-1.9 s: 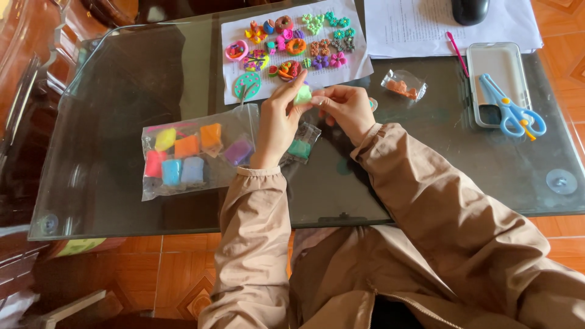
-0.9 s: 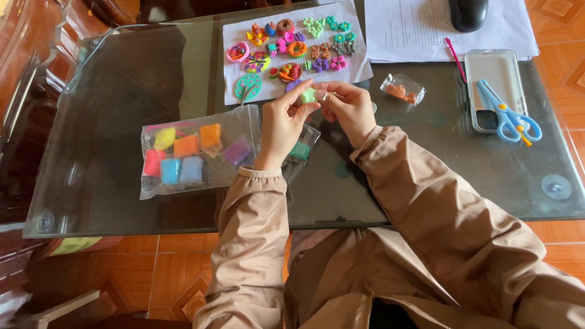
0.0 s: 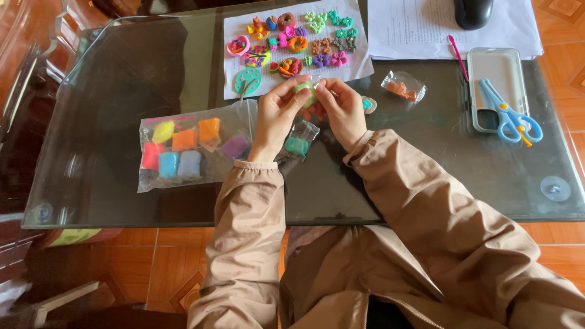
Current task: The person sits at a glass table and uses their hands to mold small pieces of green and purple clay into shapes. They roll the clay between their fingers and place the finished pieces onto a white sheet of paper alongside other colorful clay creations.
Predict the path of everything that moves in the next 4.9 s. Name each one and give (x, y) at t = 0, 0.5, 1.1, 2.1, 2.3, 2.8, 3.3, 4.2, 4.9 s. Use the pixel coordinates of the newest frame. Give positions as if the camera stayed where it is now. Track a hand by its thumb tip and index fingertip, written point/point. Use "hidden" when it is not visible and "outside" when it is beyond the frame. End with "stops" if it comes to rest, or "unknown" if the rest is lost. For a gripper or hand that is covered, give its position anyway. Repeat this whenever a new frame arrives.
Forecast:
light green clay in clear wrapper: (305, 91) (302, 92) (302, 95) (274, 94) (275, 95) (285, 97) (297, 96) (304, 100) (305, 104)
left hand: (309, 91)/(307, 76) (310, 96)/(306, 78) (305, 95)/(306, 81) (282, 94)/(270, 87) (287, 92)/(275, 92) (280, 88)/(283, 71) (296, 91)/(292, 68) (316, 105)/(313, 83) (315, 104)/(313, 84)
right hand: (319, 86)/(313, 88) (309, 98)/(315, 105) (314, 96)/(312, 99) (322, 86)/(319, 84) (318, 93)/(316, 93) (318, 92)/(319, 91) (322, 91)/(317, 89) (315, 91)/(317, 92) (316, 90)/(317, 88)

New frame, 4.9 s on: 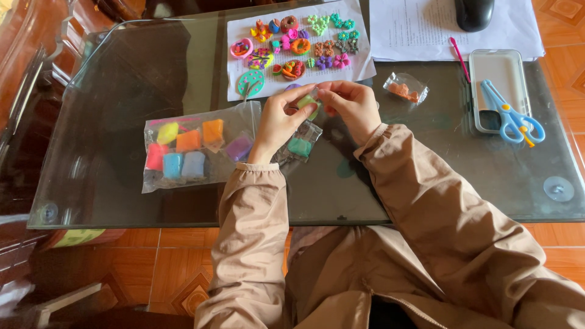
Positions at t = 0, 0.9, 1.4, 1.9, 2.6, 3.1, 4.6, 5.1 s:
left hand: (318, 104)/(316, 85) (313, 101)/(312, 98) (312, 98)/(314, 97) (310, 97)/(312, 95) (310, 95)/(311, 93) (311, 95)/(309, 94) (302, 91)/(305, 87) (303, 92)/(301, 88)

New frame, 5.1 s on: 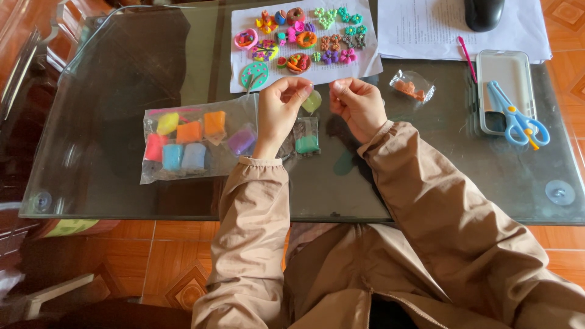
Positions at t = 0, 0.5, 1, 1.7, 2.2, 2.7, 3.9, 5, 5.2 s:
light green clay in clear wrapper: (312, 101) (311, 107) (308, 105) (304, 108) (302, 105) (299, 106) (307, 101) (314, 109) (316, 112)
right hand: (335, 83)/(332, 84) (337, 80)/(332, 77) (335, 81)/(331, 81) (336, 80)/(331, 81) (332, 86)/(330, 81) (330, 86)/(329, 84) (327, 89)/(325, 87) (317, 95)/(319, 92) (316, 96)/(320, 95)

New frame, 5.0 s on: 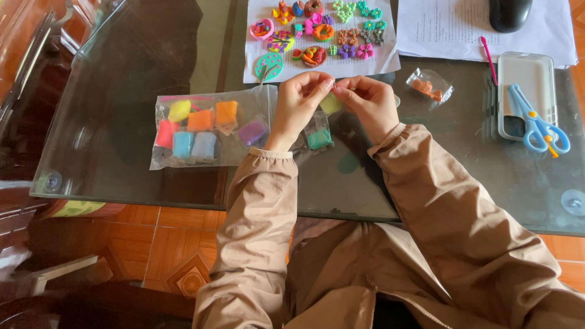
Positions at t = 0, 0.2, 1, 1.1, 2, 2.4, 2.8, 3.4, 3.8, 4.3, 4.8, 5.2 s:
light green clay in clear wrapper: (330, 102) (332, 106) (330, 107) (329, 107) (331, 104) (330, 103) (315, 88) (297, 88) (285, 88) (292, 96) stops
left hand: (332, 81)/(332, 78) (335, 81)/(336, 81) (338, 82)/(338, 83) (338, 82)/(337, 83) (334, 83)/(339, 86) (335, 80)/(338, 83) (310, 69)/(309, 69) (278, 91)/(282, 78) (292, 78)/(289, 71) (371, 65)/(379, 61) (407, 64)/(417, 72) (403, 77)/(410, 77)
right hand: (333, 88)/(336, 85) (333, 89)/(337, 88) (334, 90)/(337, 90) (334, 90)/(338, 90) (332, 88)/(340, 87) (339, 84)/(341, 87) (437, 31)/(423, 37) outside outside (462, 44)/(449, 45) (416, 64)/(420, 58) (418, 68)/(408, 52)

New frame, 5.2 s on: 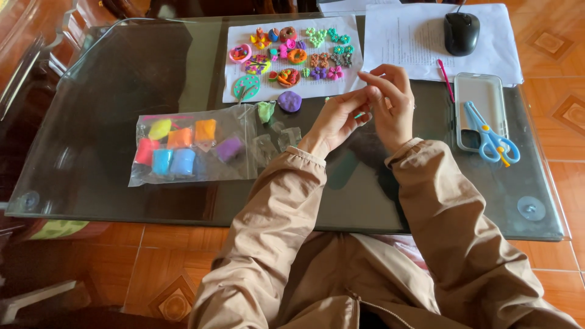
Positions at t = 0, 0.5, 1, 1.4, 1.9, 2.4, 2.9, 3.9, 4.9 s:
left hand: (366, 93)/(372, 93) (363, 86)/(368, 93) (365, 85)/(372, 94) (364, 91)/(369, 94) (366, 87)/(371, 88) (367, 87)/(367, 89) (362, 87)/(362, 89) (366, 88)/(364, 79) (361, 86)/(361, 82)
right hand: (371, 84)/(362, 71) (365, 87)/(364, 75) (373, 83)/(364, 81) (368, 88)/(360, 77) (372, 88)/(367, 71) (363, 89)/(364, 84) (365, 87)/(364, 84) (371, 84)/(369, 81) (365, 87)/(365, 86)

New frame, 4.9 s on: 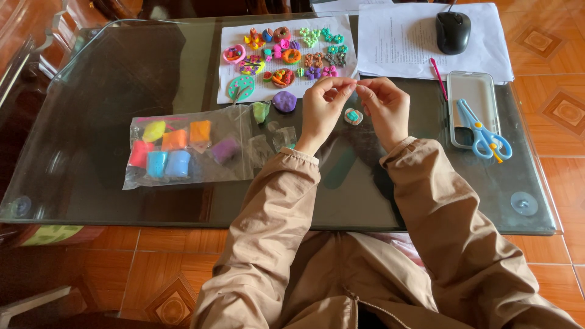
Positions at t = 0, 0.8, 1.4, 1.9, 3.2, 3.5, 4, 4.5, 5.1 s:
tiny light green clay piece: (356, 85) (358, 85) (361, 86) (361, 87) (358, 85) (354, 88) (354, 88) (355, 88) (360, 100)
left hand: (355, 85)/(356, 81) (355, 82)/(353, 78) (361, 86)/(358, 85) (360, 89)/(357, 88) (358, 86)/(354, 81) (353, 85)/(351, 85) (360, 87)/(356, 85) (352, 85)/(351, 86) (338, 98)/(340, 97)
right hand: (360, 86)/(360, 85) (361, 84)/(359, 83) (365, 86)/(361, 87) (365, 83)/(360, 88) (360, 86)/(361, 86) (360, 84)/(359, 85) (362, 87)/(360, 92) (361, 85)/(359, 90) (367, 95)/(368, 95)

